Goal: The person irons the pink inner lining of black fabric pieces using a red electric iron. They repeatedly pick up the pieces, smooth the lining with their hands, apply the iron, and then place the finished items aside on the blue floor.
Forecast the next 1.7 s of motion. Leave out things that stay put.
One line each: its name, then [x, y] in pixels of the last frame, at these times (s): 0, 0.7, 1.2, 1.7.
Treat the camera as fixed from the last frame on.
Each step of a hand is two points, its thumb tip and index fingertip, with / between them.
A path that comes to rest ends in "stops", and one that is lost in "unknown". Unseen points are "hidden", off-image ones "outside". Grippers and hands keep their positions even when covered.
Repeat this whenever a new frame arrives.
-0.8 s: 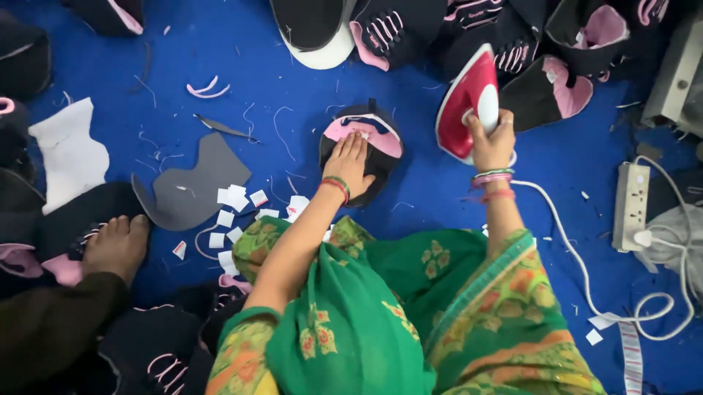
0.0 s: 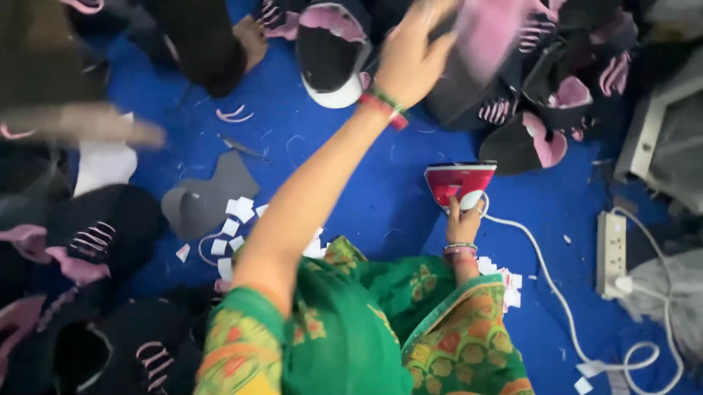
red electric iron: [460, 184] [445, 184] stops
black fabric shoe upper with pink lining: [102, 233] [67, 232] outside [338, 152]
left hand: [444, 57]/[443, 33] [134, 186]/[87, 174] [24, 183]/[4, 169] [314, 180]/[318, 157]
right hand: [451, 197]/[463, 193] [433, 233]/[441, 231] [405, 232]/[410, 224] [387, 214]/[385, 200]

